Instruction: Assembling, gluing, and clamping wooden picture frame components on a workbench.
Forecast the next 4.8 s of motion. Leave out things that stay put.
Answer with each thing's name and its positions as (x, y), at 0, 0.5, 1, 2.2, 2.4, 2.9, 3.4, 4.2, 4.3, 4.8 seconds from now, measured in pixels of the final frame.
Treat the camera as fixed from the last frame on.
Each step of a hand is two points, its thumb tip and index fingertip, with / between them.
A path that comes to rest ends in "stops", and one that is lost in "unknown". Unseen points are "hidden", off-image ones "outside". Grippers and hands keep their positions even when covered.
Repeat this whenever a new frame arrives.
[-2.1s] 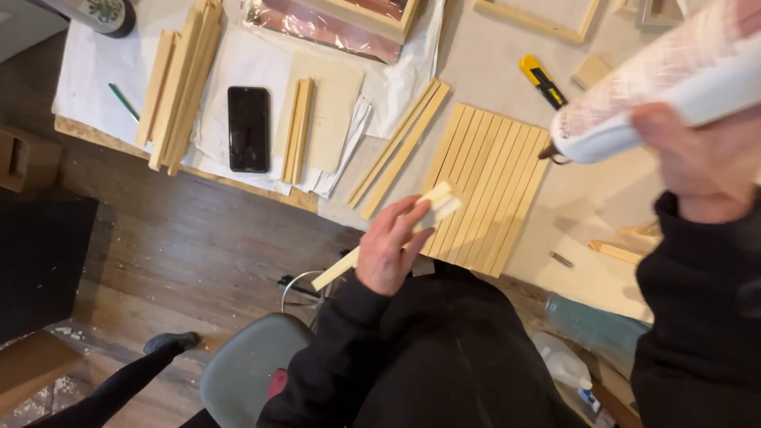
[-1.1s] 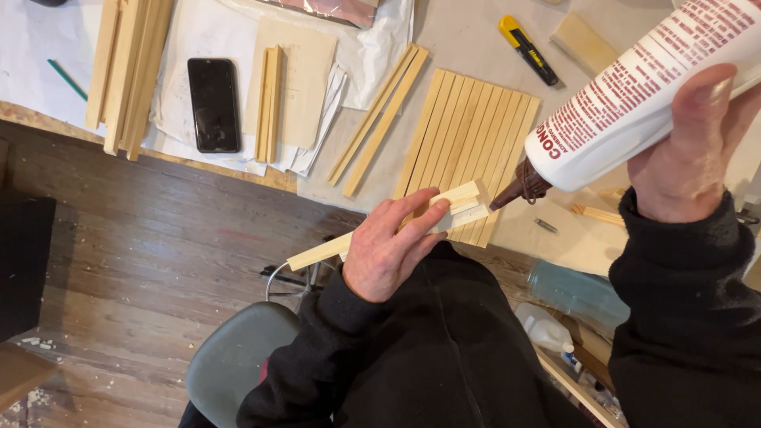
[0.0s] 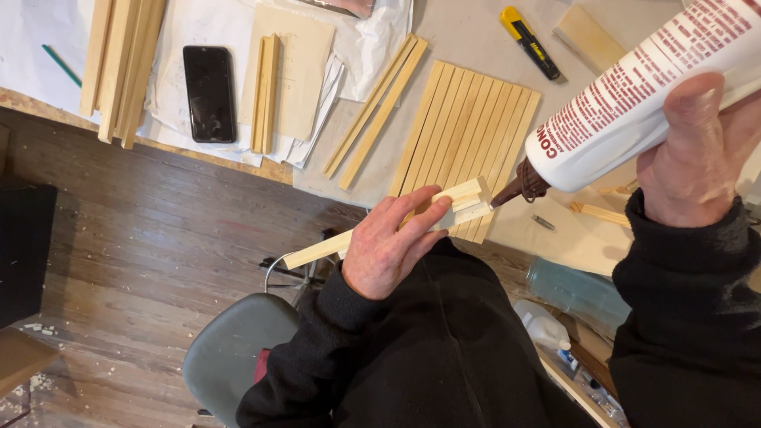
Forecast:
white glue bottle: (648, 105) (642, 89) outside hidden hidden hidden hidden hidden hidden hidden
long wooden frame strip: (342, 244) (344, 243) (303, 256) (313, 218) (341, 235) (409, 274) (419, 287) stops
short wooden frame strip: (446, 221) (445, 225) (393, 222) (403, 228) (433, 245) (497, 287) (509, 298) (512, 284) stops
left hand: (440, 237)/(444, 196) (441, 240)/(444, 199) (394, 238)/(388, 202) (401, 244)/(415, 202) (430, 261)/(445, 222) (491, 300)/(513, 264) (506, 312)/(529, 276) (505, 295)/(530, 261) stops
right hand: (686, 100)/(706, 32) (675, 93)/(705, 32) (506, 7)/outside (497, 224)/(471, 200) (520, 243)/(497, 219) (594, 291)/(578, 269) (603, 285)/(587, 263) (615, 313)/(606, 285) (596, 301)/(585, 271) (591, 306)/(577, 273)

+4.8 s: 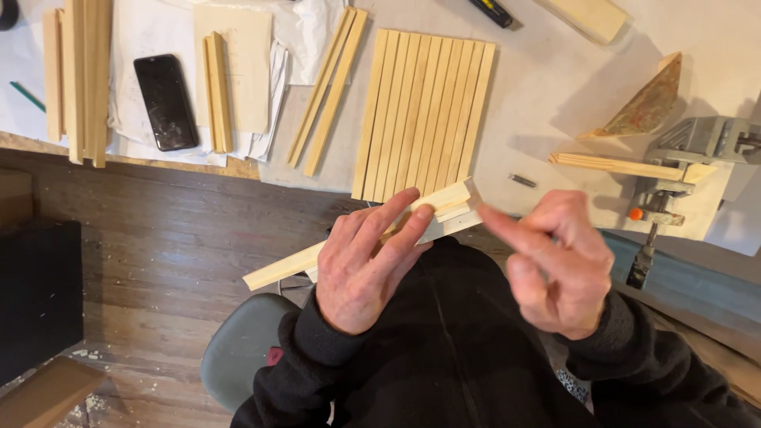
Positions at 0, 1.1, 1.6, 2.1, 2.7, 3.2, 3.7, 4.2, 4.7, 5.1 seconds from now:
long wooden frame strip: (316, 254) (333, 253) (339, 242) (342, 229) (396, 169) (397, 189) (445, 184) (663, 202) (701, 190) (740, 107)
short wooden frame strip: (422, 235) (421, 242) (426, 240) (417, 230) (381, 203) (378, 210) (437, 210) (604, 251) (657, 254) (590, 180)
left hand: (424, 249)/(426, 204) (436, 257)/(435, 210) (444, 251)/(447, 202) (441, 240)/(446, 193) (429, 200)/(429, 164) (432, 213)/(446, 177) (509, 223)/(540, 199) (716, 263)/(760, 256) (747, 268)/outside (676, 186)/(712, 161)
right hand: (512, 251)/(483, 215) (597, 255)/(502, 189) (559, 270)/(493, 185) (572, 281)/(506, 209) (531, 234)/(501, 227) (496, 229)/(476, 220) (571, 247)/(574, 248) outside/(756, 259) (718, 212)/(695, 216) (748, 100)/(739, 93)

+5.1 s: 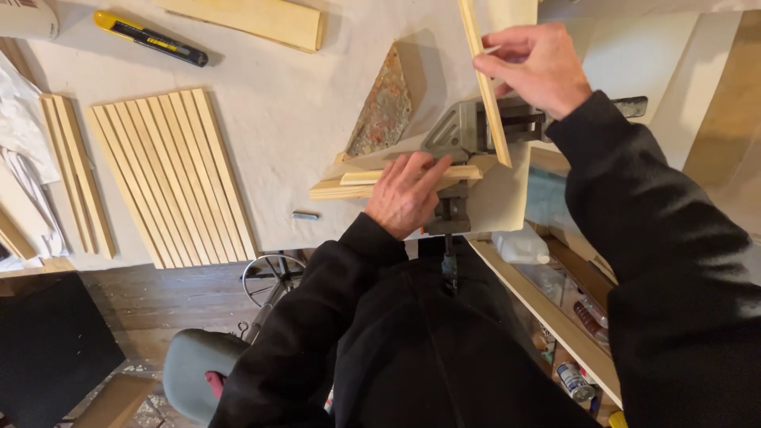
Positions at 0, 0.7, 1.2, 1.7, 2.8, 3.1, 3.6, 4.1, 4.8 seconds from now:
long wooden frame strip: (483, 71) (479, 64) (478, 53) (482, 42) (483, 56) (479, 49) (472, 56) (488, 92) (488, 92)
short wooden frame strip: (410, 176) (406, 174) (406, 174) (406, 174) (392, 178) (390, 174) (404, 170) (411, 165) (425, 153)
paint-stained triangular block: (383, 107) (390, 93) (451, 109) (457, 122) (446, 139) (441, 140) (439, 135) (444, 112) (449, 107)
left hand: (429, 194)/(447, 161) (381, 126)/(377, 95) (435, 124)/(437, 82) (443, 131)/(450, 93) (361, 192)/(382, 167) (362, 196)/(381, 167) (389, 197)/(410, 177) (425, 185)/(441, 167) (429, 176)/(440, 166)
right hand: (481, 63)/(480, 51) (476, 47)/(485, 25) (486, 54)/(487, 22) (490, 51)/(493, 15) (464, 169)/(423, 140) (458, 156)/(424, 134) (457, 151)/(436, 118) (508, 155)/(512, 127) (461, 267)/(451, 258)

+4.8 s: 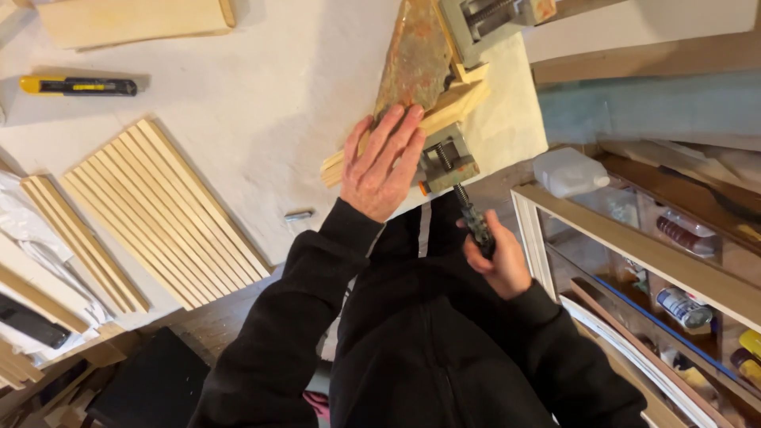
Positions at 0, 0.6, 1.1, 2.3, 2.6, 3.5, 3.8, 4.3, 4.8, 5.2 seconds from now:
long wooden frame strip: (446, 36) (446, 36) (446, 36) outside outside outside stops
paint-stained triangular block: (416, 62) (416, 63) (416, 62) (434, 59) (438, 61) (428, 70) (427, 67) (425, 71) (424, 72) (414, 78)
gray metal corner clamp with screw handles: (454, 95) (455, 90) (455, 89) (489, 63) (489, 63) (478, 71) (476, 81) (475, 82) (475, 74) (464, 78)
left hand: (411, 149)/(419, 135) (413, 150)/(419, 137) (410, 149)/(416, 135) (471, 128)/(475, 85) (474, 129)/(480, 87) (468, 130)/(467, 92) (466, 131)/(466, 91) (466, 135)/(466, 96) (463, 136)/(463, 99) (459, 138)/(458, 99)
right hand: (489, 235)/(477, 227) (488, 234)/(477, 220) (492, 228)/(467, 222) outside outside (612, 8)/outside outside/(610, 2) (613, 8)/outside (607, 13)/outside outside/(582, 0)

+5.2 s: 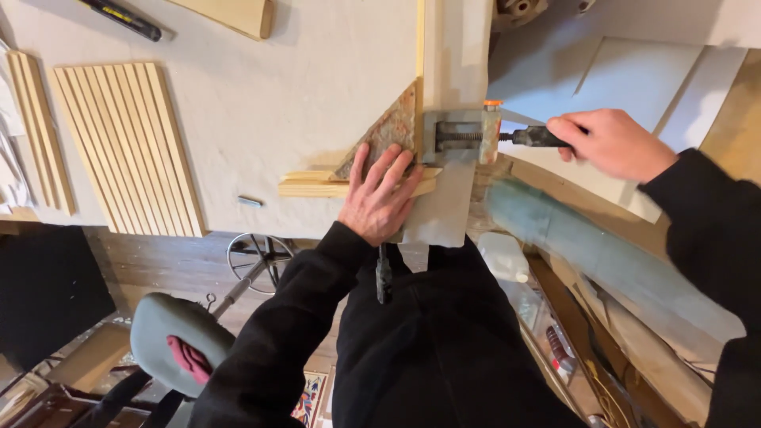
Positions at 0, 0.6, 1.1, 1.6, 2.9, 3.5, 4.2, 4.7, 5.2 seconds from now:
short wooden frame strip: (351, 178) (351, 178) hidden hidden (344, 206) (345, 203) (346, 213) (344, 215) (355, 238)
paint-stained triangular block: (392, 133) (394, 127) (410, 122) (406, 117) (384, 159) (372, 148) (368, 149) (364, 151) (394, 182)
gray metal corner clamp with screw handles: (438, 149) (440, 139) (432, 164) (423, 163) (415, 190) stops
left hand: (410, 197)/(420, 168) (411, 197)/(421, 164) (412, 200)/(428, 168) (408, 199)/(420, 169) (305, 194)/(318, 183) (302, 191)/(314, 178) (300, 200)/(318, 180) (299, 205)/(318, 184) (371, 234)/(421, 218)
right hand: (554, 130)/(547, 134) (529, 143)/(549, 130) (422, 275)/(390, 280) (376, 279)/(412, 275) (351, 235)/(393, 216) (352, 240)/(390, 220) (357, 249)/(400, 223) stops

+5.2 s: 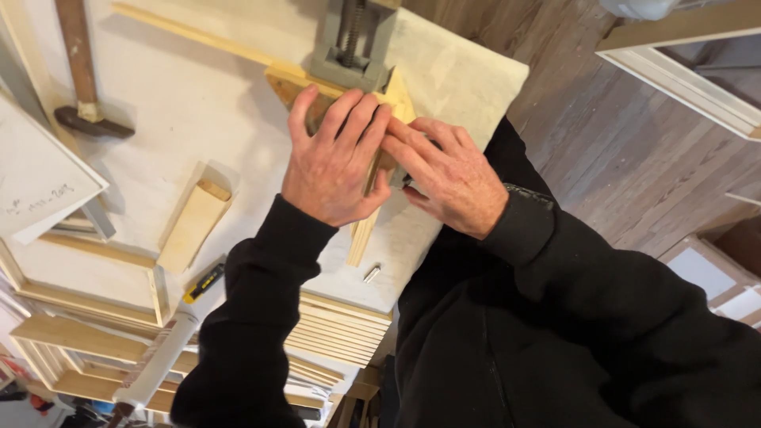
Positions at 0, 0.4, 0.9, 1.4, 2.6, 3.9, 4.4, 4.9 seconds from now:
short wooden frame strip: (371, 190) (375, 192) (378, 190) (375, 190) (373, 194) (360, 203) (299, 243) (210, 304)
paint-stained triangular block: (321, 119) (313, 135) (315, 133) (315, 134) (309, 131) (319, 124) (323, 118) (323, 118)
gray metal corner clamp with screw handles: (363, 83) (363, 83) (363, 83) (363, 83) (369, 111) (369, 110) (380, 118) (203, 243)
left hand: (383, 171)/(383, 106) (381, 177)/(381, 112) (381, 177)/(381, 116) (383, 176)/(381, 117) (378, 181)/(378, 122) (372, 180)/(369, 124) (376, 101)/(362, 55) (431, 281)/(391, 174)
right hand: (411, 195)/(385, 134) (411, 197)/(384, 141) (418, 184)/(405, 119) (416, 169)/(416, 90) (517, 216)/(521, 182) (480, 210)/(495, 203) (455, 244)/(473, 204) (429, 304)/(312, 286)

